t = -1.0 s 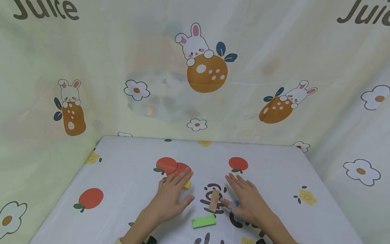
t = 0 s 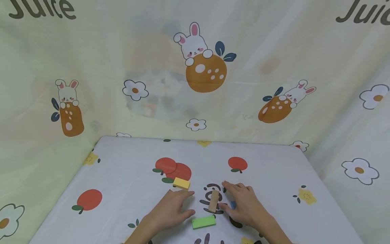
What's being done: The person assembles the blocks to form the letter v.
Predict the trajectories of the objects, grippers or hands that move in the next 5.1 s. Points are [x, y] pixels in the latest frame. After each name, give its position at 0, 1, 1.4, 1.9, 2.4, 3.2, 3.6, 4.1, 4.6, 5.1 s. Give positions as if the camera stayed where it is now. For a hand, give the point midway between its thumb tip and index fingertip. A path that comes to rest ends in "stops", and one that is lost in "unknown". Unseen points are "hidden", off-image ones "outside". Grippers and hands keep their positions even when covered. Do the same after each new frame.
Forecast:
green block: [204, 222] [204, 222] [204, 222] [204, 222] [204, 222] [192, 213] [191, 209] [191, 204] stops
left hand: [201, 201] [204, 214] [203, 221] [203, 222] [203, 222] [193, 206] [193, 201] [192, 194] [195, 200] [196, 202]
right hand: [227, 191] [223, 196] [221, 199] [220, 199] [220, 199] [221, 200] [222, 200] stops

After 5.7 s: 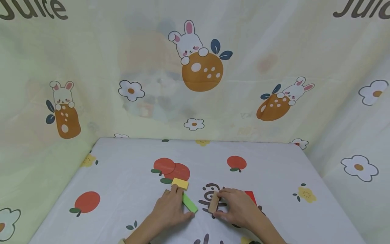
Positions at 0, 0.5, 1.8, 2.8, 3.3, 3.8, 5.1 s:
green block: [190, 203] [190, 201] [196, 198] stops
left hand: [195, 201] [197, 199] [202, 198] [202, 196] [202, 196] [202, 197] [204, 191]
right hand: [221, 203] [220, 201] [218, 200] [216, 198] [217, 198] [217, 199] [225, 189]

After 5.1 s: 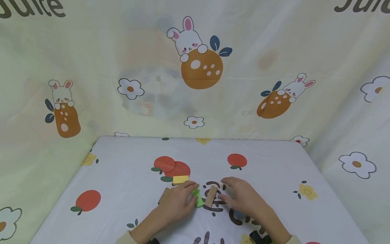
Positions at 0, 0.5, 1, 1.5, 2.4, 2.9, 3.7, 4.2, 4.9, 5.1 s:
blue block: [239, 213] [239, 213] [238, 209] [237, 207] [235, 201] [235, 198] [227, 182] [222, 180] stops
left hand: [204, 189] [209, 198] [211, 203] [211, 202] [208, 206] stops
right hand: [225, 187] [236, 196] [239, 208] [239, 206] [238, 201] [239, 198] [232, 182] [228, 180] [228, 176] [230, 178]

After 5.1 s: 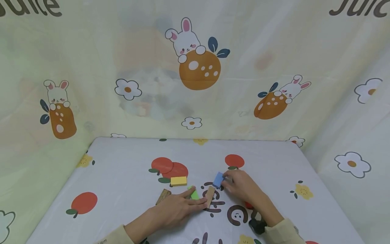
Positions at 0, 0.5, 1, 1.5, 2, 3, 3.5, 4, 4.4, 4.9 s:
right hand: [228, 179] [226, 180] [224, 180] [224, 179] [222, 180] [222, 180] [227, 177] [244, 186] [249, 196] [250, 198]

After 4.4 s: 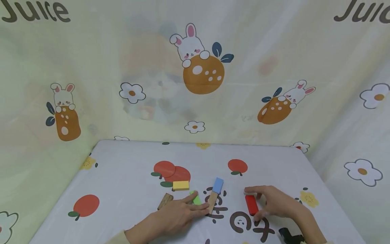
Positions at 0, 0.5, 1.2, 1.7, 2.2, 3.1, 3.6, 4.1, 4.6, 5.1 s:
red block: [252, 205] [251, 205] [247, 194] [237, 188] [233, 184] [230, 177] [230, 176] [229, 176] [227, 173] [225, 172]
right hand: [252, 202] [254, 204] [249, 195] [240, 187] [236, 184] [233, 177] [235, 176] [237, 177] [235, 175] [232, 174]

